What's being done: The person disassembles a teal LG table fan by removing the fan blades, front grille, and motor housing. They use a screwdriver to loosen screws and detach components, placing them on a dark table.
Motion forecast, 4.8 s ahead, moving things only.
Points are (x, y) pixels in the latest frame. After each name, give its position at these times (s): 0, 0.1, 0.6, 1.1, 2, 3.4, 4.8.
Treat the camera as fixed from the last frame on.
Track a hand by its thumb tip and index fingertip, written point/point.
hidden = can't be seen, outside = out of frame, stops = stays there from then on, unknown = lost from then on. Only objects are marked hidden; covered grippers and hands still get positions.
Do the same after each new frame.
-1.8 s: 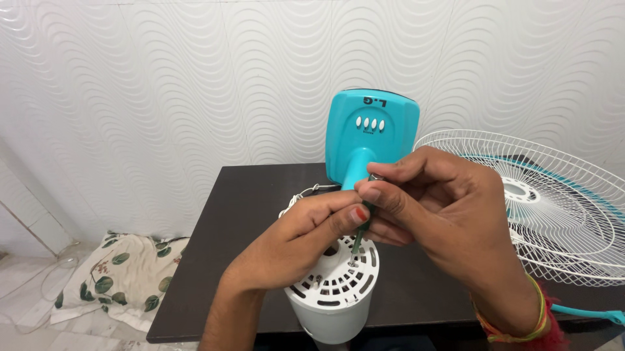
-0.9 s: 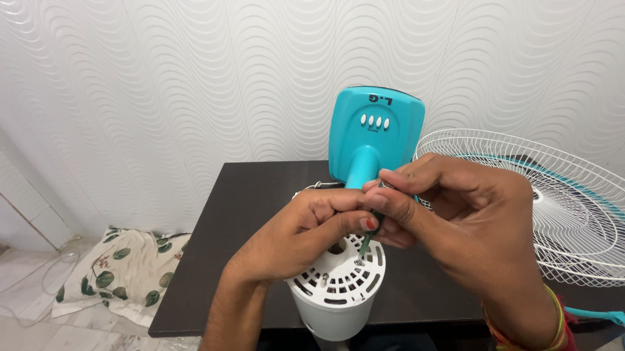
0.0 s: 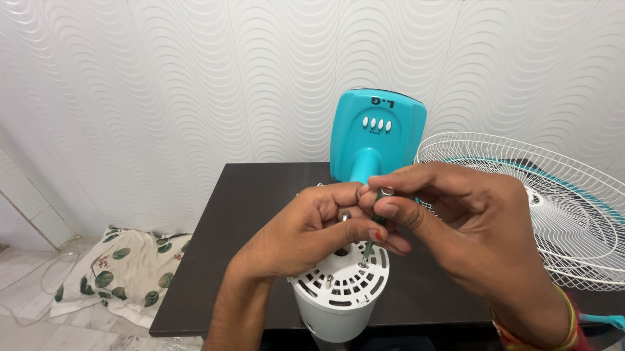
green screwdriver: (376, 222) (375, 222) (373, 208) (379, 213) stops
left hand: (371, 224)/(394, 212) (373, 229)/(392, 215) (375, 218)/(389, 209) (372, 212)/(392, 223) (388, 236)/(371, 229) (382, 239)/(365, 235) (380, 234)/(377, 233)
right hand: (390, 206)/(381, 186) (389, 210)/(375, 189) (395, 195)/(380, 164) (401, 195)/(390, 172) (391, 199)/(382, 176) (390, 208)/(380, 179) (391, 213)/(379, 185)

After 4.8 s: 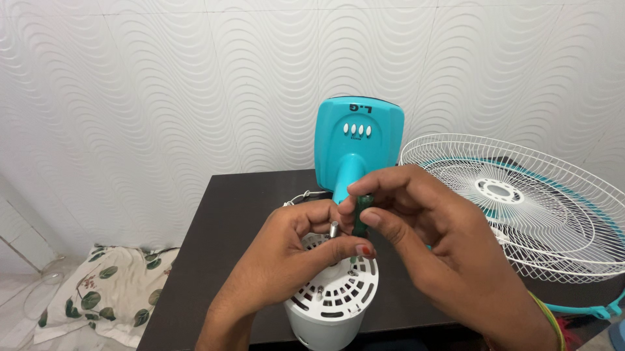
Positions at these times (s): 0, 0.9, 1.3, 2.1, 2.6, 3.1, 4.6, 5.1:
left hand: (361, 243)/(360, 241) (362, 244)/(373, 246) (359, 238)/(374, 229) (354, 237)/(374, 230) (360, 246)/(366, 234) (351, 235)/(368, 230) (356, 236)/(371, 235) (351, 234)/(373, 232)
right hand: (370, 221)/(358, 194) (366, 224)/(363, 188) (374, 209)/(375, 179) (373, 212)/(362, 186) (371, 220)/(366, 187) (380, 218)/(376, 184) (372, 218)/(372, 183) (368, 221)/(368, 183)

